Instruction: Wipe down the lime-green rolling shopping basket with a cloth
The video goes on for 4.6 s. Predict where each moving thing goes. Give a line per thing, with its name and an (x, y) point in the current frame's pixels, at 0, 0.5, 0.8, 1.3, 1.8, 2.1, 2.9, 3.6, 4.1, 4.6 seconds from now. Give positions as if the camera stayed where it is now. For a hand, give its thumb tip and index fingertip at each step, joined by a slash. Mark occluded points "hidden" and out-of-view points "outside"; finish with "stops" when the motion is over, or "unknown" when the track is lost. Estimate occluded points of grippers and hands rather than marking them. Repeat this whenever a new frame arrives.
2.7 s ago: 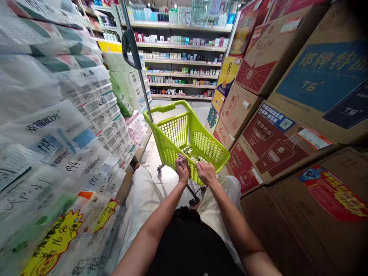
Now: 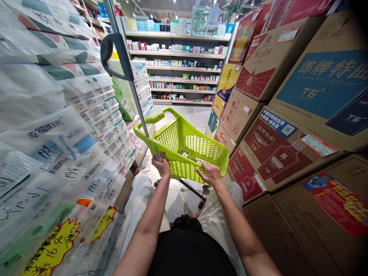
pale pink cloth: (159, 157) (168, 162) (158, 153) (162, 155) (159, 144) (153, 138) (184, 155) (219, 171) (204, 161) (178, 148)
left hand: (164, 157)/(159, 158) (171, 161)/(168, 159) (165, 154)/(162, 152) (166, 156)/(164, 153) (163, 151)/(165, 145) (155, 147)/(159, 141) (179, 156)/(185, 152) (214, 173)/(220, 170) (199, 165)/(207, 161) (177, 155)/(185, 150)
right hand: (197, 169)/(203, 170) (197, 170)/(202, 170) (198, 170)/(202, 171) (198, 170)/(201, 169) (205, 168)/(201, 165) (202, 167)/(199, 167) (212, 167)/(208, 167) (234, 171)/(226, 167) (225, 170)/(217, 167) (200, 167)/(201, 168)

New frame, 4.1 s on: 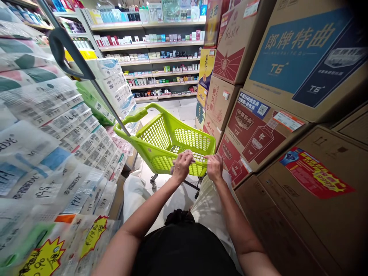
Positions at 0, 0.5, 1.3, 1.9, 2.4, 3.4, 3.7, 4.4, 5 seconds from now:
lime-green rolling shopping basket: (170, 143) (170, 142) (172, 142) (174, 143) (175, 142) (177, 143) (177, 144) (181, 145) (185, 144)
pale pink cloth: (189, 156) (161, 147) (158, 145) (152, 152) (157, 154) (167, 157) (158, 160) (160, 161) (164, 158)
left hand: (184, 160)/(191, 155) (161, 154)/(168, 147) (153, 151)/(158, 145) (155, 158)/(158, 151) unknown
right hand: (209, 161)/(201, 159) (185, 162)/(186, 162) (178, 155)/(180, 151) (180, 158)/(182, 152) (182, 159)/(183, 153) (189, 162)/(186, 154) (189, 162)/(185, 155) (181, 155)/(177, 149) (185, 153)/(180, 150)

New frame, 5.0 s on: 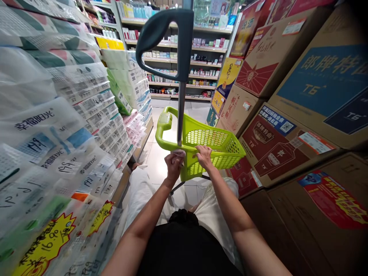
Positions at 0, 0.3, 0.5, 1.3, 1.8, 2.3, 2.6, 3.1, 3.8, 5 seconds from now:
pale pink cloth: (178, 155) (179, 156) (179, 156) (181, 168) (180, 168) (179, 169) (179, 160) (172, 151) (172, 146) hidden

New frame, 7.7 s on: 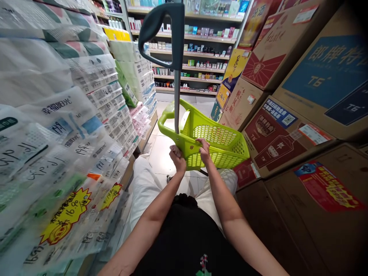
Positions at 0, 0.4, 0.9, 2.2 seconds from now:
pale pink cloth: (175, 150) (185, 155) (189, 154) (203, 152)
left hand: (180, 153)/(177, 148) (188, 157)/(186, 150) (189, 155)/(187, 148) (203, 156)/(203, 148)
right hand: (199, 150)/(195, 141) (199, 150)/(195, 141) (199, 150)/(194, 142) (216, 155)/(210, 146)

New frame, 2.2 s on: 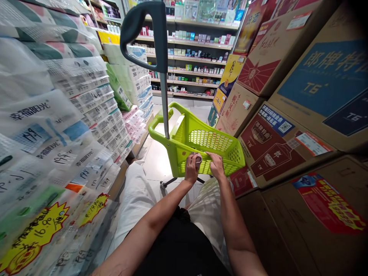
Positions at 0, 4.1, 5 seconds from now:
pale pink cloth: (197, 160) (159, 149) (162, 152)
left hand: (197, 165)/(198, 156) (167, 148)/(160, 145) (176, 156)/(178, 148)
right hand: (211, 164)/(205, 154) (212, 153)/(208, 154) (192, 150)/(189, 154)

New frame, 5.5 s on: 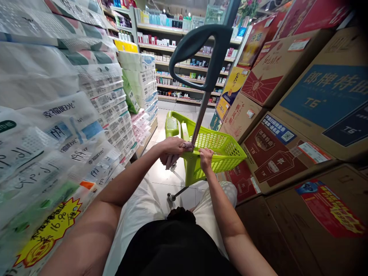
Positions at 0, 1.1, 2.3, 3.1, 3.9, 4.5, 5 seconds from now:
pale pink cloth: hidden (174, 159) (169, 160) (171, 158) (177, 155) (182, 152) (179, 155)

